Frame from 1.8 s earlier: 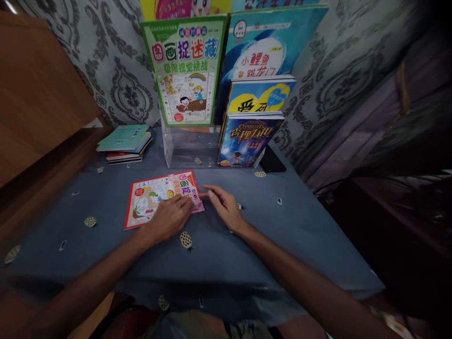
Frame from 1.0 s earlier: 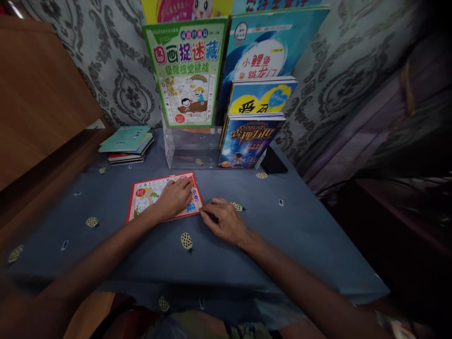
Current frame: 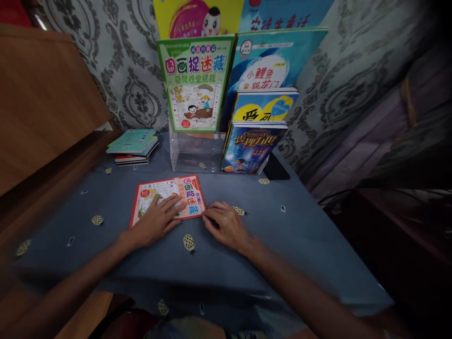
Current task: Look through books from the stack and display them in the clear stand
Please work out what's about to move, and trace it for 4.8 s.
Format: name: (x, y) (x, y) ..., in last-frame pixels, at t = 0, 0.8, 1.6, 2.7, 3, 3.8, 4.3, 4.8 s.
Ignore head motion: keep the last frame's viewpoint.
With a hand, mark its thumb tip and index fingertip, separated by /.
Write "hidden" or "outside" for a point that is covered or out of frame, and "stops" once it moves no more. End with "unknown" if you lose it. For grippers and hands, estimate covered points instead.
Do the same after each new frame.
red-bordered picture puzzle book: (168, 199) (172, 188) (171, 189) (175, 209) (175, 209) (190, 186) (187, 205) (186, 205)
left hand: (181, 220)/(188, 204) (173, 203)/(181, 191) (165, 188)/(160, 173) (167, 206)/(164, 189) (174, 199)/(170, 186) (171, 193)/(171, 192) (174, 222)/(176, 223) (174, 226)/(174, 227)
right hand: (204, 215)/(202, 220) (178, 191)/(174, 189) (179, 191)/(185, 175) (194, 237)/(190, 218) (196, 238)/(188, 231) (185, 210)/(181, 193) (217, 185)/(211, 175) (172, 214)/(161, 205)

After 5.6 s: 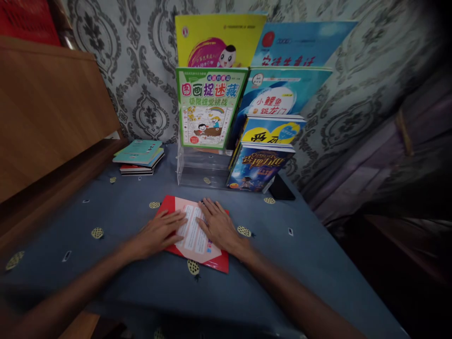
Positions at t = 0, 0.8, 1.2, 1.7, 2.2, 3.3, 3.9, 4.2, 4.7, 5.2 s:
red-bordered picture puzzle book: (192, 230) (193, 231) (193, 231) (193, 231) (193, 231) (193, 231) (193, 231) (189, 221) (206, 232) (193, 216)
left hand: (181, 238)/(189, 220) (172, 233)/(173, 207) (176, 231)/(173, 208) (219, 232)/(214, 208) (220, 230)/(229, 217) (176, 259)/(194, 247) (172, 257)/(193, 245) (183, 241)/(189, 237) (181, 226)/(177, 240) (165, 191)/(175, 202)

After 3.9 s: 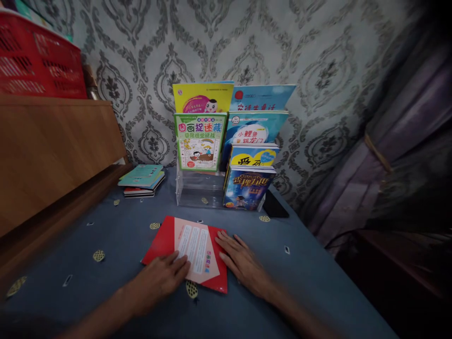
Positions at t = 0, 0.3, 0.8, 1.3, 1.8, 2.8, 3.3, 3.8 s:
red-bordered picture puzzle book: (189, 249) (187, 240) (201, 248) (188, 231) (189, 226) (197, 153) (199, 128) (200, 134)
left hand: (170, 279)/(191, 267) (180, 259)/(187, 257) (178, 241)/(175, 257) (165, 209)/(173, 220) (162, 217)/(174, 219) (179, 165)/(175, 147) (188, 138)/(184, 121) (187, 143)/(181, 133)
right hand: (220, 255)/(213, 238) (235, 262)/(219, 244) (219, 253)/(215, 244) (214, 233)/(207, 234) (212, 239)/(208, 238) (218, 168)/(212, 164) (221, 140)/(218, 138) (221, 143)/(219, 143)

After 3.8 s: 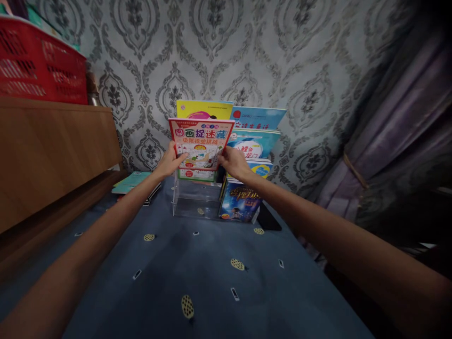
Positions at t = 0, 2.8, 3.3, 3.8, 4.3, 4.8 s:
left hand: (188, 155)/(182, 145) (181, 139)/(183, 140) (181, 140)/(183, 141) (180, 142)/(182, 143) (182, 143)/(181, 138) (184, 144)/(183, 138)
right hand: (219, 157)/(217, 156) (214, 180)/(208, 175) (212, 166)/(209, 155) (207, 166)/(207, 154) stops

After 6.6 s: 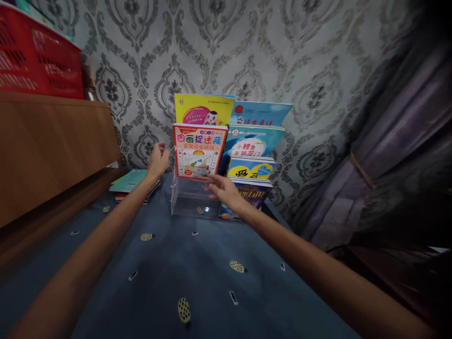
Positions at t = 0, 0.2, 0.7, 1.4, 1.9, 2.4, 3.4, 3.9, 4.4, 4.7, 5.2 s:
teal paperback book: (130, 181) (130, 181) (135, 180) (134, 187) (134, 197) (131, 224) (155, 258) (169, 265) stops
left hand: (166, 152)/(165, 146) (154, 181)/(150, 175) (143, 193)/(142, 186) (133, 201)/(140, 193) (127, 213)/(139, 202) (124, 243)/(138, 230) (144, 241)/(141, 230) (153, 247)/(151, 239) (161, 238)/(160, 225) (161, 238)/(162, 225) (142, 275)/(139, 259)
right hand: (206, 187)/(202, 176) (196, 223)/(189, 217) (191, 244)/(186, 242) (193, 247)/(187, 245) (195, 249)/(188, 248) (194, 250)/(187, 248) (187, 264)/(180, 258) (190, 264)/(182, 258) (193, 257)/(186, 250) (195, 255)/(187, 248) (195, 256)/(188, 253)

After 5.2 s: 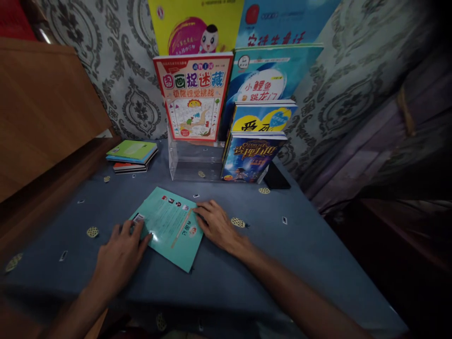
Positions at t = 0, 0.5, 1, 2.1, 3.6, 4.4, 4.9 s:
teal paperback book: (167, 224) (168, 232) (168, 210) stops
left hand: (147, 234)/(144, 221) (161, 216)/(160, 210) (169, 192)/(169, 189) (191, 189)/(193, 184) (189, 246)/(196, 231) (185, 240)/(195, 231) (162, 211)/(160, 197)
right hand: (197, 216)/(190, 214) (192, 223)/(187, 219) (192, 214)/(187, 203) (193, 211)/(187, 200) (194, 218)/(183, 213) (195, 223)/(184, 222) (193, 226)/(186, 215)

